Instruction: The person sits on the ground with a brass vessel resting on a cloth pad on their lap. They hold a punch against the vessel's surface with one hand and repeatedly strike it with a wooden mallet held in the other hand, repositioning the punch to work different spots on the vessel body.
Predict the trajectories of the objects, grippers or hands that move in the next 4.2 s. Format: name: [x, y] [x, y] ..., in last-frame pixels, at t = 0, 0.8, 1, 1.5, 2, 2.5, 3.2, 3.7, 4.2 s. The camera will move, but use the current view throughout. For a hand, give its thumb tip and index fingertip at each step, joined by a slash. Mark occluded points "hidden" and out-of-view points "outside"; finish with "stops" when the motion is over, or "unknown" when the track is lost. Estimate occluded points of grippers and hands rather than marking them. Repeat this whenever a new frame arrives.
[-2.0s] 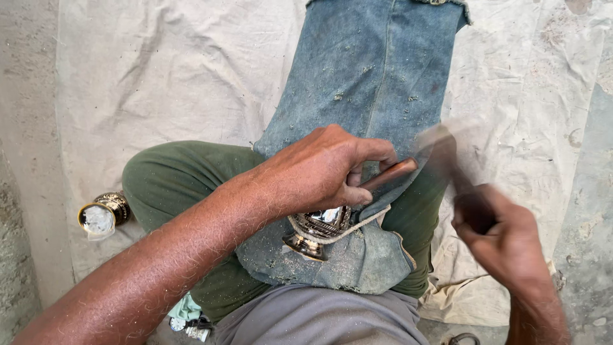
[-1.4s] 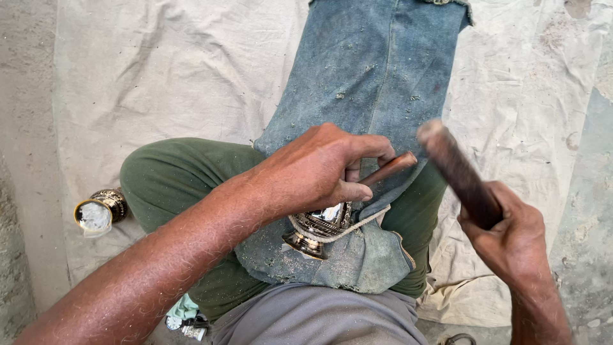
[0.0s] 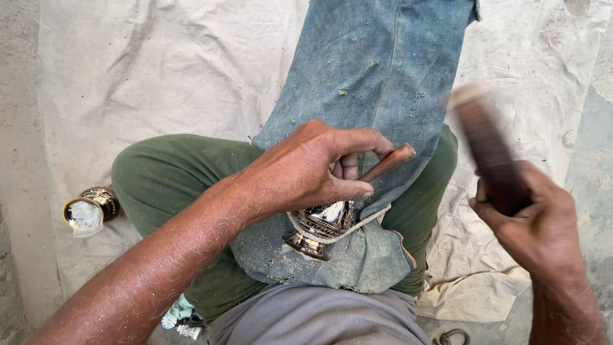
dark wooden mallet stick: [490, 151] [539, 161] [553, 208] [437, 200] [372, 211] [418, 203] [512, 118] [405, 55] [415, 75]
small copper-brown punch: [383, 166] [386, 172] [388, 179] [386, 180] [317, 112] [314, 137] [316, 139] [302, 148] [313, 146]
left hand: [370, 197]/[394, 153] [372, 200]/[394, 163] [369, 208]/[395, 172] [359, 203]/[389, 171] [336, 128]/[319, 94] [327, 170]/[319, 131] [333, 165]/[319, 142] [324, 168]/[303, 151] [328, 170]/[315, 148]
right hand: [478, 204]/[486, 181] [471, 207]/[491, 185] [478, 209]/[505, 185] [440, 246]/[450, 230] [345, 248]/[348, 210] [382, 246]/[391, 213] [439, 198]/[452, 179] [487, 97]/[469, 63] [489, 98]/[455, 72]

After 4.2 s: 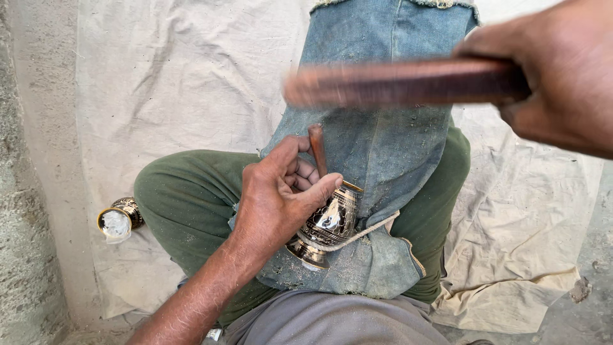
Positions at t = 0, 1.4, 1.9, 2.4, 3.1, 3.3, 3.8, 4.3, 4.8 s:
dark wooden mallet stick: [421, 82] [427, 77] [463, 49] [467, 65] [466, 102] [517, 89] [510, 41] [453, 117] [393, 190]
left hand: [335, 180]/[322, 158] [335, 179]/[327, 142] [336, 180]/[331, 149] [341, 188]/[327, 163] [331, 173]/[315, 162] [329, 178]/[316, 152] [338, 182]/[328, 147] [336, 182]/[322, 167] [332, 163]/[319, 143]
right hand: [500, 103]/[463, 77] [508, 104]/[480, 87] [492, 108]/[471, 92] [489, 105]/[476, 66] [546, 126]/[519, 84] [477, 128]/[500, 74] [482, 117]/[470, 71] [501, 153]/[491, 101] [364, 250]/[367, 207]

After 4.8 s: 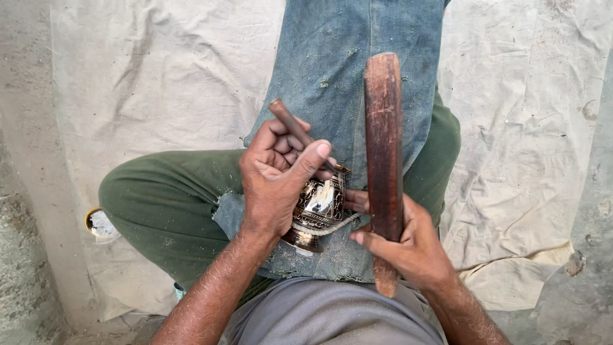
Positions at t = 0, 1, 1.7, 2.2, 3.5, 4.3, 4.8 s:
dark wooden mallet stick: [384, 172] [504, 96] [404, 101] [415, 68] [396, 107] [384, 70] [509, 47]
small copper-brown punch: [302, 134] [330, 146] [324, 145] [319, 143] [314, 145] [308, 144] [308, 145]
left hand: [321, 148]/[307, 128] [343, 177]/[327, 146] [332, 176]/[323, 135] [330, 173]/[317, 136] [325, 169]/[310, 142] [321, 168]/[306, 139] [322, 168]/[305, 141]
right hand: [359, 235]/[359, 192] [442, 175]/[455, 154] [463, 141]/[454, 112] [455, 122]/[450, 84] [464, 129]/[445, 96] [446, 105]/[434, 70] [434, 63]/[456, 17]

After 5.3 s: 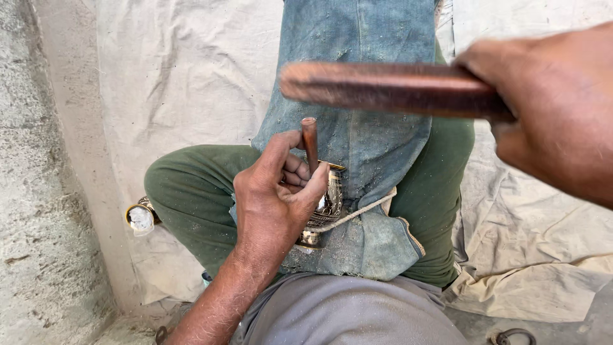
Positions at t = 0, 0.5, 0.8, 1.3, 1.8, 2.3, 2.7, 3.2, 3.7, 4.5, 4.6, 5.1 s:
dark wooden mallet stick: [407, 90] [491, 57] [549, 75] [448, 7] [487, 83] [446, 184] [470, 186] [471, 293] [414, 271] outside outside [546, 237]
small copper-brown punch: [311, 148] [311, 150] [318, 153] [317, 149] [324, 192] [366, 212] [360, 194] [349, 196] [293, 144] [359, 178] [366, 177] [373, 197]
left hand: [325, 168]/[309, 144] [325, 167]/[307, 147] [330, 175]/[314, 148] [331, 172]/[313, 148] [338, 209]/[325, 175] [359, 212]/[361, 203] [367, 202]/[364, 193] [365, 203]/[355, 191] [305, 163]/[303, 150] [350, 210]/[370, 163] [352, 211]/[378, 160] [357, 222]/[388, 182]
right hand: [486, 112]/[464, 79] [486, 108]/[487, 59] [461, 115]/[495, 65] [433, 90]/[469, 30] [455, 140]/[480, 112] [423, 184]/[435, 168] [422, 201]/[451, 176] [434, 267]/[462, 271] [459, 301]/[446, 282] [511, 274]/[541, 245] [513, 270]/[548, 242] [526, 258]/[542, 243]

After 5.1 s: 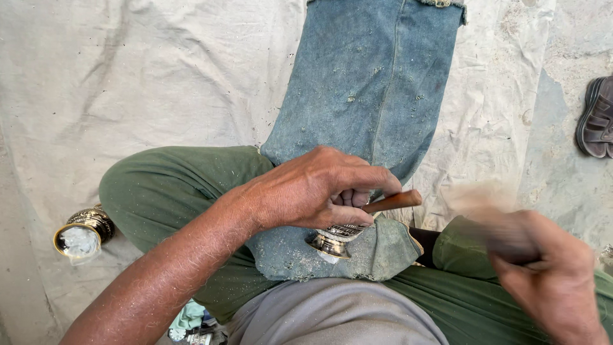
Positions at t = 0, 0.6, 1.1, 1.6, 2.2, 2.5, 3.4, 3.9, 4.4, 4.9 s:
dark wooden mallet stick: [498, 225] [544, 240] [498, 209] [529, 185] [567, 168] [551, 166] [566, 203] [483, 134] [415, 116] [399, 82]
small copper-brown punch: [388, 203] [384, 188] [391, 200] [391, 191] [390, 186] [391, 186] [354, 161] [332, 162] [318, 166] [314, 168]
left hand: [372, 228]/[403, 189] [372, 221]/[389, 181] [371, 224]/[397, 188] [375, 220]/[401, 178] [377, 217]/[401, 174] [379, 216]/[402, 172] [358, 193]/[361, 150] [348, 182]/[322, 170] [337, 182]/[317, 176] [331, 182]/[314, 169]
right hand: [484, 243]/[496, 230] [486, 239]/[503, 228] [493, 231]/[500, 213] [496, 222]/[506, 206] [506, 218]/[520, 201] [504, 213]/[515, 197] [508, 216]/[526, 203] [516, 164]/[521, 138] [479, 141]/[459, 100] [467, 137]/[451, 106]

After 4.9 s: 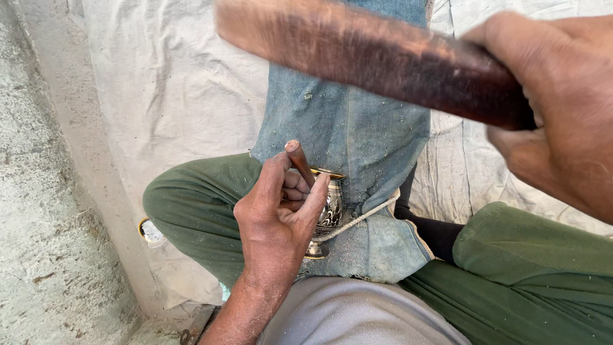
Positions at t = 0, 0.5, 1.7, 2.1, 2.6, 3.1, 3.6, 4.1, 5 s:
dark wooden mallet stick: [393, 62] [415, 114] [441, 43] [512, 43] [430, 84] outside [578, 220] [523, 208] outside
small copper-brown punch: [304, 167] [307, 168] [310, 163] [306, 171] [305, 162] [349, 165] [384, 179] [387, 177] [384, 164]
left hand: [324, 180]/[302, 168] [326, 179]/[304, 157] [327, 178]/[307, 153] [326, 176]/[303, 175] [326, 176]/[309, 151] [351, 199]/[356, 151] [364, 208]/[385, 173] [366, 203]/[386, 173] [372, 197]/[389, 151]
right hand: [491, 114]/[463, 78] [493, 102]/[464, 73] [489, 111]/[471, 75] [475, 101]/[479, 48] [517, 122]/[512, 87] [547, 146]/[580, 116] [498, 281]/[522, 252] [506, 277]/[533, 260] [557, 220]/[582, 204]

